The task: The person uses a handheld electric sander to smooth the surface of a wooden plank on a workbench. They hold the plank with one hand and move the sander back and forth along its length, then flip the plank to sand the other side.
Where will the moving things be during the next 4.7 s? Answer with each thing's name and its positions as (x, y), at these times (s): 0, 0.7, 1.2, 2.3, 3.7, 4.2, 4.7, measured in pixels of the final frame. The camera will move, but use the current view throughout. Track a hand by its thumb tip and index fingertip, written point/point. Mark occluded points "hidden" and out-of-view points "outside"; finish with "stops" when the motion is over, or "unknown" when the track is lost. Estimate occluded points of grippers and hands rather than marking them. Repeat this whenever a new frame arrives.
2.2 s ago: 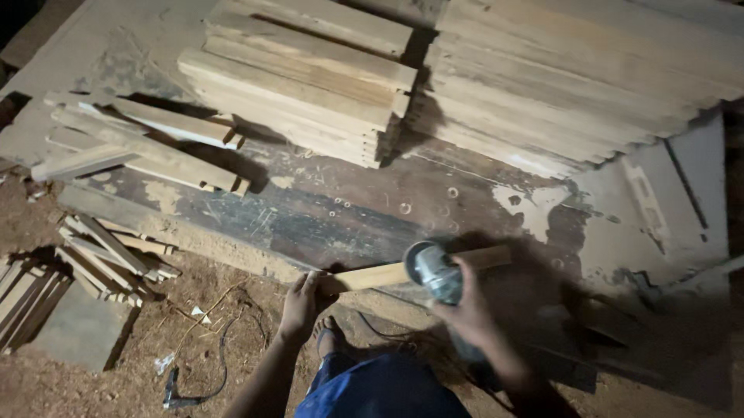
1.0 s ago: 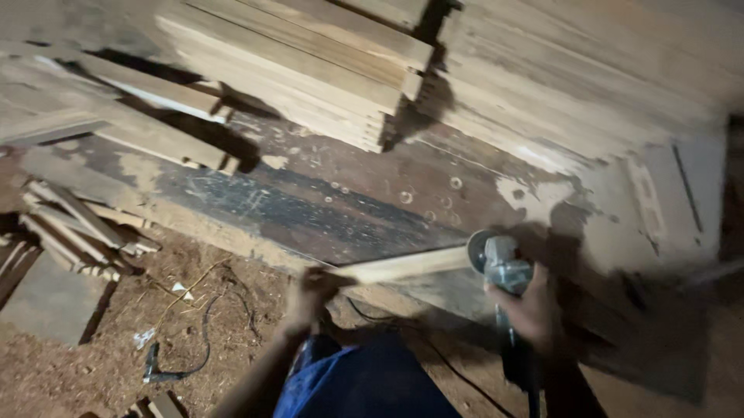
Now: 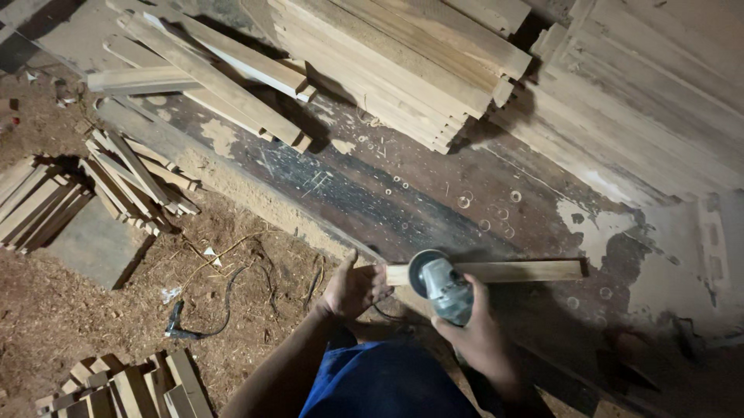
handheld electric sander: (449, 295) (425, 292) (505, 300) (550, 304) (562, 305) (592, 312) (596, 307)
narrow wooden plank: (485, 273) (483, 275) (469, 273) (479, 276) stops
left hand: (352, 249)/(386, 270) (353, 247)/(391, 269) (348, 251)/(379, 270) (356, 258)/(388, 271) (391, 277)/(385, 279) stops
right hand: (434, 320)/(465, 274) (417, 319)/(448, 271) (492, 322)/(529, 288) (535, 324)/(571, 304) (545, 321)/(582, 297) (573, 327)/(621, 310) (577, 323)/(613, 308)

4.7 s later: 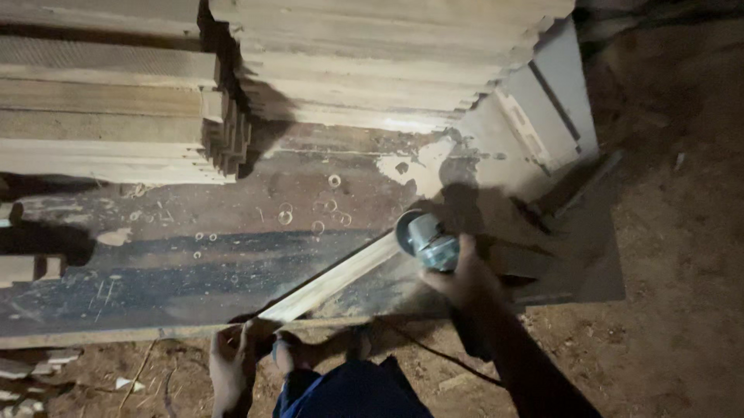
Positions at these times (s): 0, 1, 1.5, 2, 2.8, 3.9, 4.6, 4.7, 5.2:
handheld electric sander: (435, 250) (354, 311) (478, 238) (416, 267) (256, 352) (296, 320) (415, 277) (431, 273) (436, 268)
narrow wooden plank: (349, 269) (358, 268) (333, 279) (334, 283) (339, 281) (344, 277) (332, 283) stops
left hand: (248, 322)/(252, 329) (255, 329)/(262, 328) (236, 340)/(230, 338) (249, 353)/(235, 319) (254, 337)/(256, 322) (252, 339)/(249, 312) (241, 346)/(243, 315) (242, 342)/(240, 315) (242, 339)/(241, 309)
right hand: (423, 276)/(452, 240) (360, 337)/(374, 285) (457, 257)/(478, 229) (405, 296)/(430, 240) (256, 388)/(268, 312) (290, 358)/(314, 289) (403, 310)/(427, 271) (416, 300)/(447, 262) (420, 292)/(459, 252)

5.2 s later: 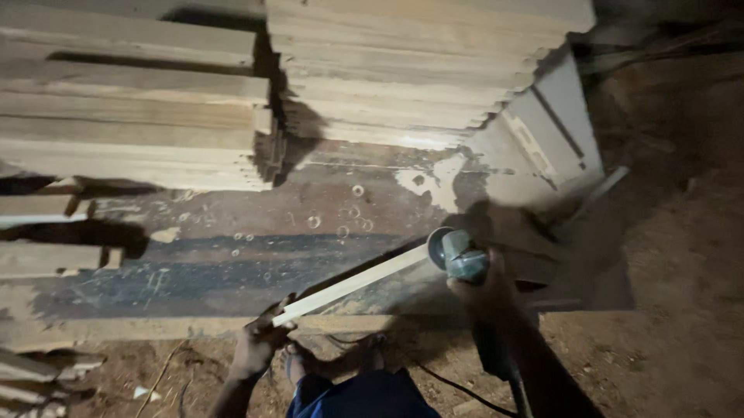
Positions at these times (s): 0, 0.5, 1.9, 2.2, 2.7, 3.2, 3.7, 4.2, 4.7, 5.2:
handheld electric sander: (465, 262) (358, 305) (415, 253) (381, 272) (293, 313) (305, 312) (417, 261) (300, 304) (355, 290) (445, 250)
narrow wooden plank: (366, 278) (376, 272) (347, 273) (344, 275) (361, 264) (358, 268) (360, 267) (360, 265) (350, 276) (344, 280)
left hand: (288, 327)/(287, 300) (295, 322)/(292, 300) (265, 333)/(266, 309) (272, 334)/(277, 305) (282, 319)/(284, 300) (280, 321)/(281, 300) (277, 320)/(282, 303) (285, 318)/(282, 300) (276, 325)/(278, 307) (267, 327)/(271, 308)
right hand: (450, 284)/(485, 248) (364, 330)/(381, 283) (406, 277)/(426, 223) (373, 299)/(393, 247) (292, 345)/(300, 281) (302, 345)/(309, 278) (409, 287)/(432, 242) (297, 339)/(311, 276) (350, 319)/(368, 267) (435, 272)/(467, 237)

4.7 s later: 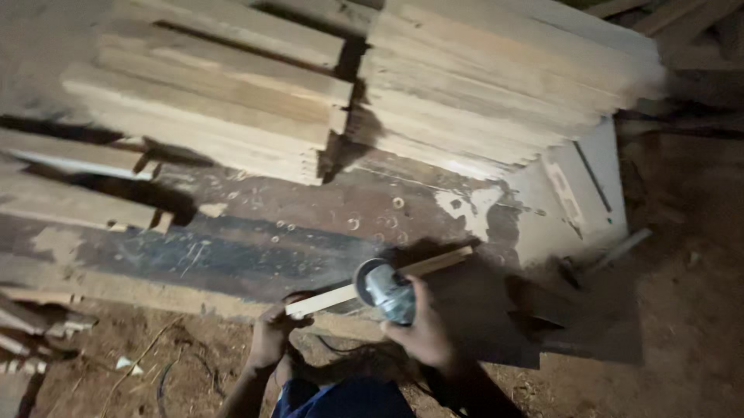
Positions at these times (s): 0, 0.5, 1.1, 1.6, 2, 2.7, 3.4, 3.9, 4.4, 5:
handheld electric sander: (393, 298) (482, 275) (484, 274) (515, 315) (480, 297) (453, 258) (455, 254) (457, 254) (473, 255) (462, 254)
narrow wooden plank: (379, 283) (373, 287) (366, 285) (337, 293) (313, 290) stops
left hand: (300, 319)/(305, 302) (293, 319)/(298, 301) (289, 321)/(295, 305) (201, 316)/(201, 306) (365, 295)/(368, 266) (384, 276)/(369, 251) (380, 279)/(369, 256) (386, 275)/(372, 254) (386, 278)/(369, 254) (386, 282)/(371, 255)
right hand: (385, 326)/(408, 279) (472, 295)/(505, 267) (474, 296)/(490, 273) (504, 335)/(521, 323) (475, 326)/(479, 303) (444, 281)/(468, 242) (447, 274)/(463, 239) (451, 278)/(465, 242) (465, 276)/(472, 244) (452, 276)/(468, 238)

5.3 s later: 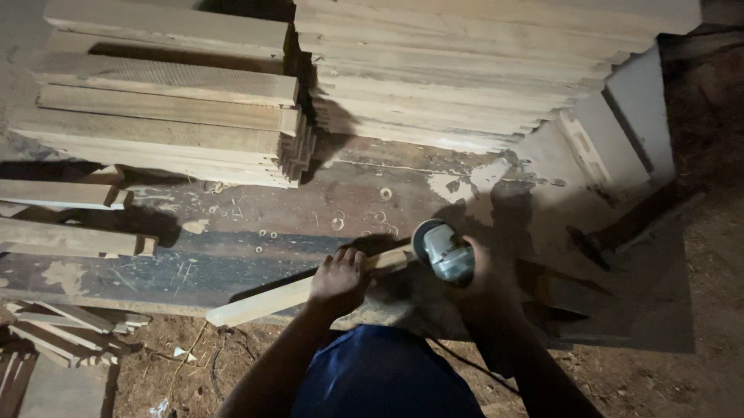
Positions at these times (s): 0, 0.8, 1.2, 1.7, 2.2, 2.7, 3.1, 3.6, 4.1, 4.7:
handheld electric sander: (450, 258) (461, 258) (447, 269) (436, 270) (436, 272) (438, 276) (456, 274) (439, 273) (448, 276) (471, 276)
left hand: (374, 280)/(357, 256) (368, 276)/(360, 256) (361, 287)/(362, 257) stops
right hand: (443, 287)/(460, 245) (451, 287)/(471, 247) (440, 302)/(467, 252) (425, 302)/(451, 251) (426, 306)/(453, 254) (423, 310)/(446, 251) (440, 303)/(471, 252) (430, 305)/(454, 256) (434, 304)/(452, 254) (464, 298)/(477, 261)

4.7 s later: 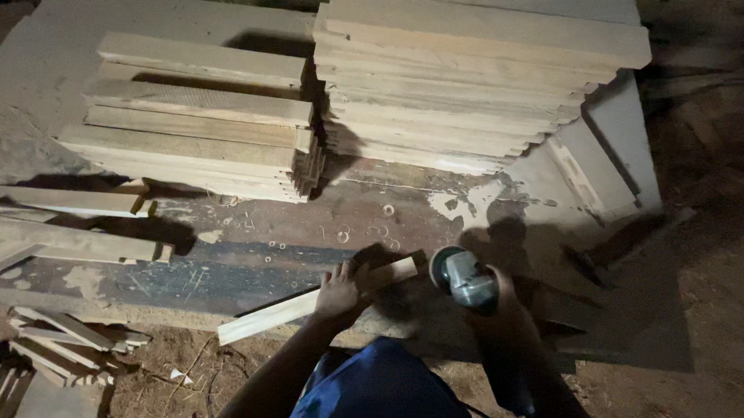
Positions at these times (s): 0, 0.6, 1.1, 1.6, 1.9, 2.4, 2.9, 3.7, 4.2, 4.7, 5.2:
handheld electric sander: (470, 286) (443, 277) (440, 278) (439, 276) (440, 277) (452, 278) (466, 290) (440, 279) (438, 276) (443, 275) (470, 277)
narrow wooden plank: (315, 302) (316, 307) (317, 308) (317, 309) (317, 310) (316, 309) (318, 325) stops
left hand: (366, 301)/(362, 270) (369, 296)/(364, 276) (372, 294)/(365, 276) (372, 295)/(365, 274) (373, 296)/(365, 275) (372, 299)/(365, 278) (370, 302)/(370, 279) (374, 303)/(374, 279) (372, 306)/(373, 280) (371, 307)/(373, 280) (371, 321)/(382, 280)
right hand: (464, 305)/(475, 272) (434, 307)/(455, 259) (430, 305)/(450, 260) (432, 306)/(453, 256) (431, 306)/(453, 254) (443, 307)/(462, 262) (452, 312)/(479, 270) (435, 310)/(453, 260) (434, 306)/(454, 259) (439, 305)/(460, 261) (462, 307)/(485, 270)

